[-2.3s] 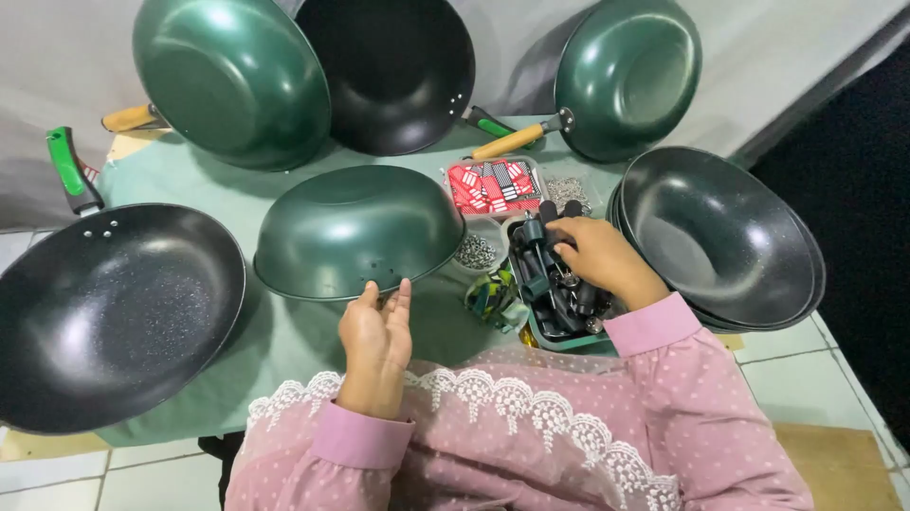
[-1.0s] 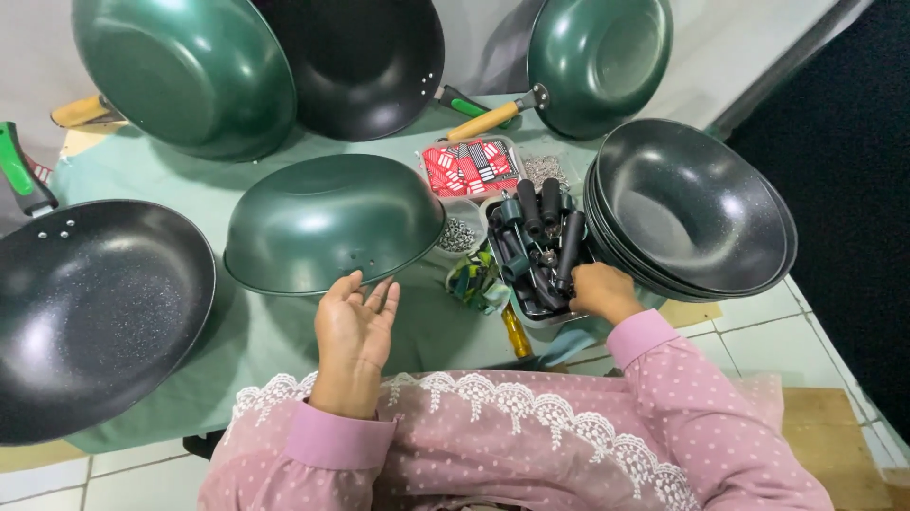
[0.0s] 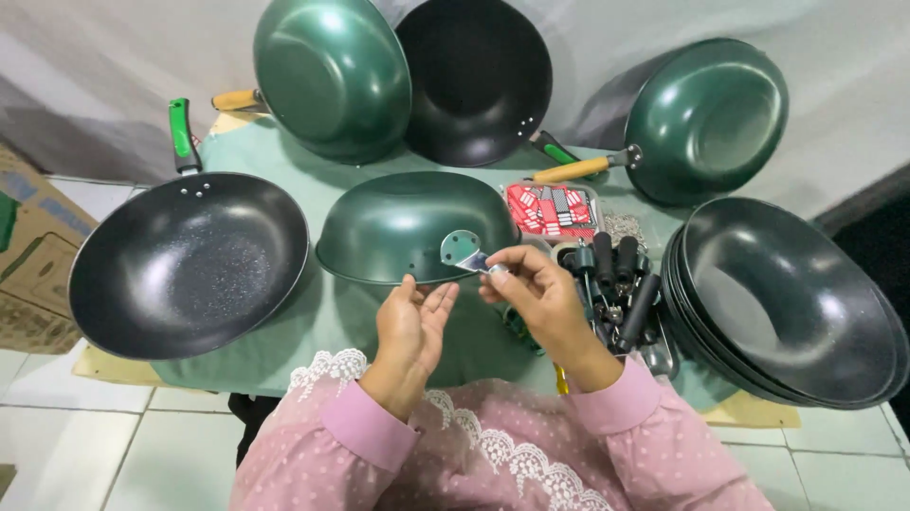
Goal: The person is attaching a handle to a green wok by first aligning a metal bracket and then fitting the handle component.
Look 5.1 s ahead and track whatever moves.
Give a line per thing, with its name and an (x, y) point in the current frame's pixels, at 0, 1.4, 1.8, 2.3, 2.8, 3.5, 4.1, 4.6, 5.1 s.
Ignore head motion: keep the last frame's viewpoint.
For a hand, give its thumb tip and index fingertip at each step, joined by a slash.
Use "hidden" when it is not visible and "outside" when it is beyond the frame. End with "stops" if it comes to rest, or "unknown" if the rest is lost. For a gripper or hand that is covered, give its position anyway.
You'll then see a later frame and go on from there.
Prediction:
silver metal handle bracket: (469, 255) (435, 289) (482, 242) (440, 279) (433, 289) (475, 248) (432, 288) (434, 289) (476, 246)
left hand: (406, 277)/(414, 291) (419, 294)/(424, 299) (400, 290)/(420, 285) (402, 289)/(428, 290) (405, 289)/(422, 302) (397, 287)/(426, 287) stops
right hand: (497, 274)/(489, 261) (441, 323)/(441, 310) (484, 276)/(488, 264) (444, 314)/(448, 301) (435, 326)/(438, 313) (473, 283)/(479, 269) (433, 326)/(439, 311) (432, 326)/(438, 312) (476, 279)/(482, 267)

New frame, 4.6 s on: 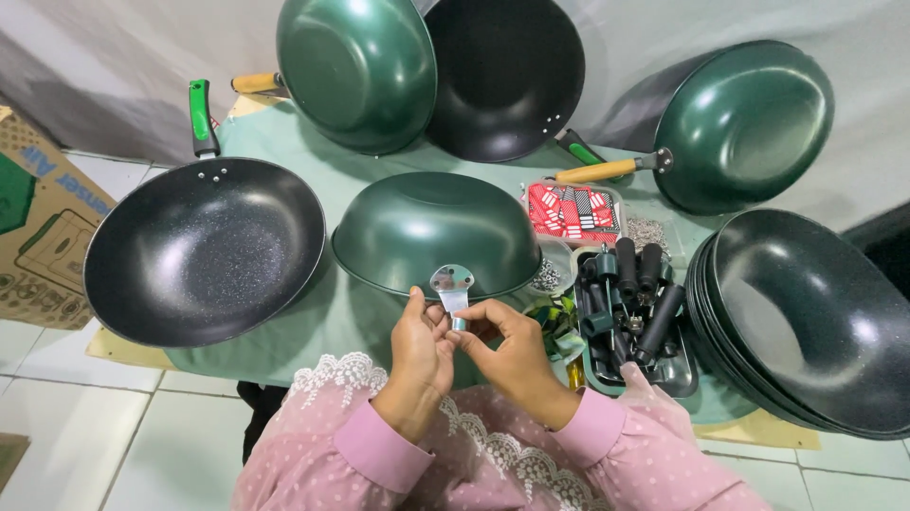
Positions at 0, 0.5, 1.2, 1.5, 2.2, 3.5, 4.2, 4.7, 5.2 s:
silver metal handle bracket: (454, 292) (500, 250) (463, 281) (454, 290) (471, 273) (457, 286) (456, 290) (506, 248) (465, 281)
left hand: (415, 285)/(441, 292) (412, 286)/(443, 287) (411, 290)/(439, 289) (413, 291)/(439, 291) (417, 286)/(443, 290) (444, 286)/(440, 297) (444, 286)/(441, 296) (432, 283)/(437, 287) (443, 279)/(441, 294)
right hand: (451, 331)/(456, 316) (498, 285)/(504, 273) (461, 318)/(468, 303) (451, 329)/(457, 310) (470, 308)/(476, 294) (452, 327)/(460, 310) (451, 328)/(455, 313) (504, 280)/(508, 270) (460, 317)/(469, 302)

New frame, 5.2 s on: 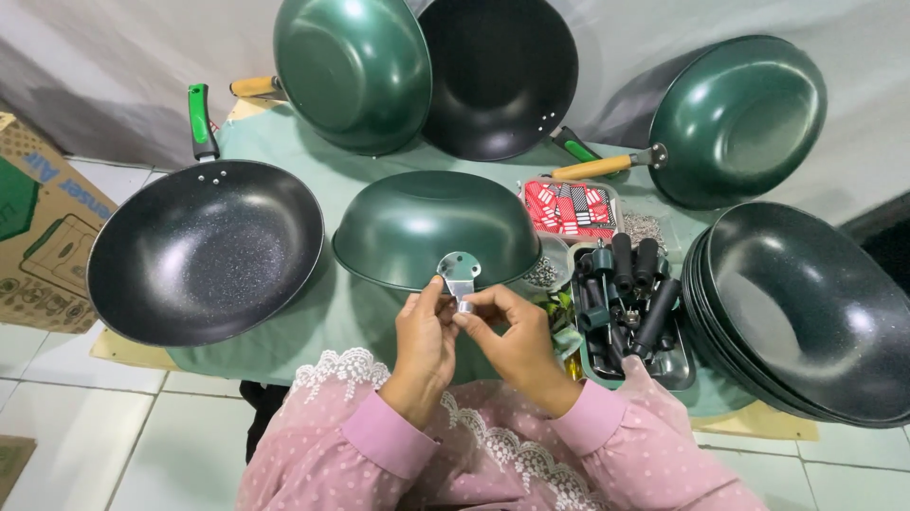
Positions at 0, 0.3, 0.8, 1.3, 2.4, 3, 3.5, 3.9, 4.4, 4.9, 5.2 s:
silver metal handle bracket: (461, 278) (453, 286) (453, 290) (497, 254) (453, 291) (452, 292) (444, 289) stops
right hand: (456, 314)/(465, 298) (447, 324)/(455, 308) (448, 330)/(453, 308) (503, 281)/(507, 276) (450, 330)/(448, 318) (450, 329)/(450, 315) (469, 320)/(464, 294) (468, 312)/(459, 290) (464, 325)/(446, 296) stops

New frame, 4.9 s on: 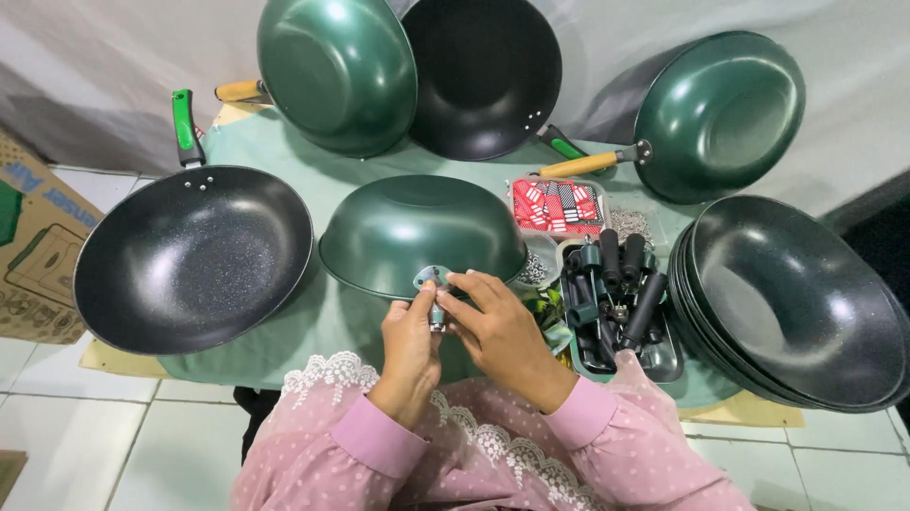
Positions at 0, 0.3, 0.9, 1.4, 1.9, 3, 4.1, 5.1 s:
right hand: (450, 320)/(441, 297) (450, 322)/(439, 298) (488, 280)/(466, 258) (540, 241)/(534, 235) (519, 252)/(524, 256) (538, 241)/(531, 240) (402, 323)/(406, 326) (444, 267)/(440, 268)

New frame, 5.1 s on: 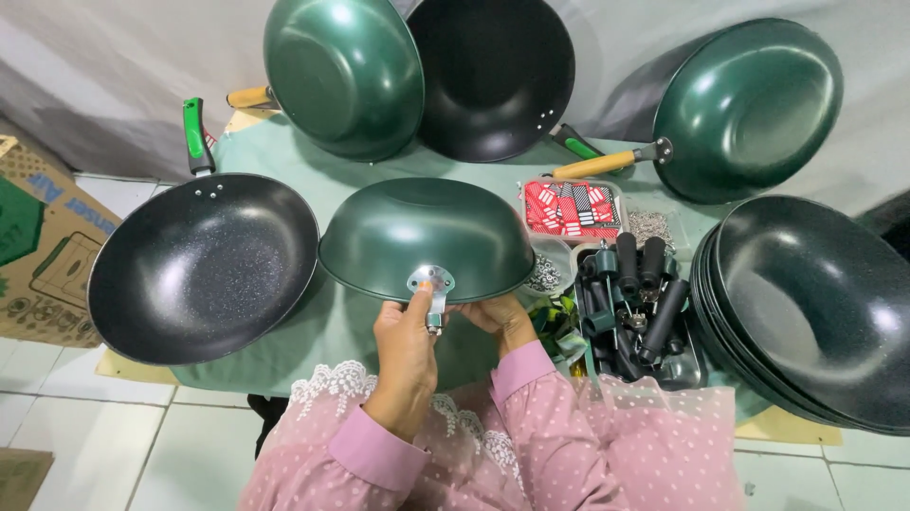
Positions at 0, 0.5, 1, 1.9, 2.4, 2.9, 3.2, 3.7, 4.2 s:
right hand: (449, 277)/(445, 278) (449, 281)/(445, 281) (450, 288)/(445, 286) (456, 293)/(452, 293) (455, 298)/(451, 294) (462, 289)/(457, 286) (435, 288)/(431, 291) (461, 353)/(471, 345) (556, 271)/(549, 268)

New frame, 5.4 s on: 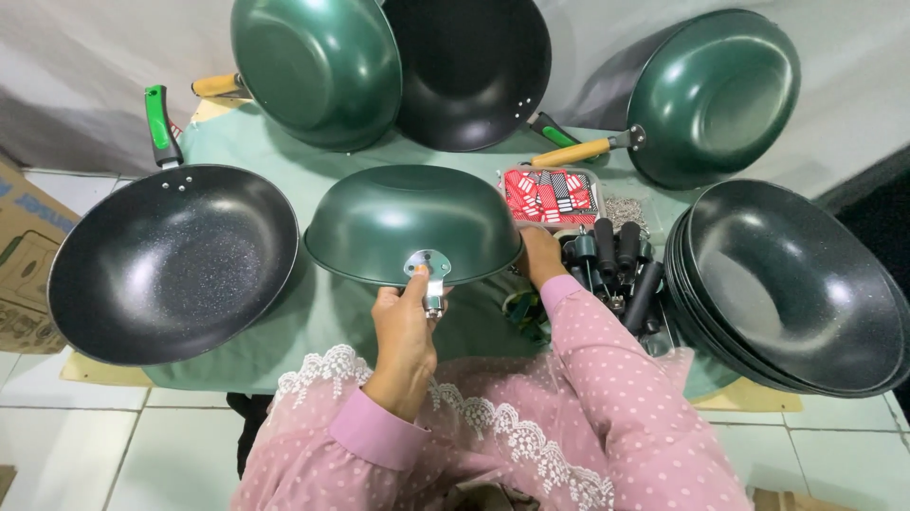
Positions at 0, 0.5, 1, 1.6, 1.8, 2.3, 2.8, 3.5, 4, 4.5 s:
small metal nut: hidden hidden hidden (463, 242) (444, 262) (442, 268) (446, 270) stops
right hand: (511, 238)/(518, 247) (511, 237)/(517, 246) (535, 235)/(533, 232) (461, 242)/(459, 238) (443, 266)/(442, 261) (443, 269)/(441, 269) (445, 270)/(447, 266) (448, 270)/(446, 269) (452, 272)/(452, 262) (453, 269)/(452, 259)

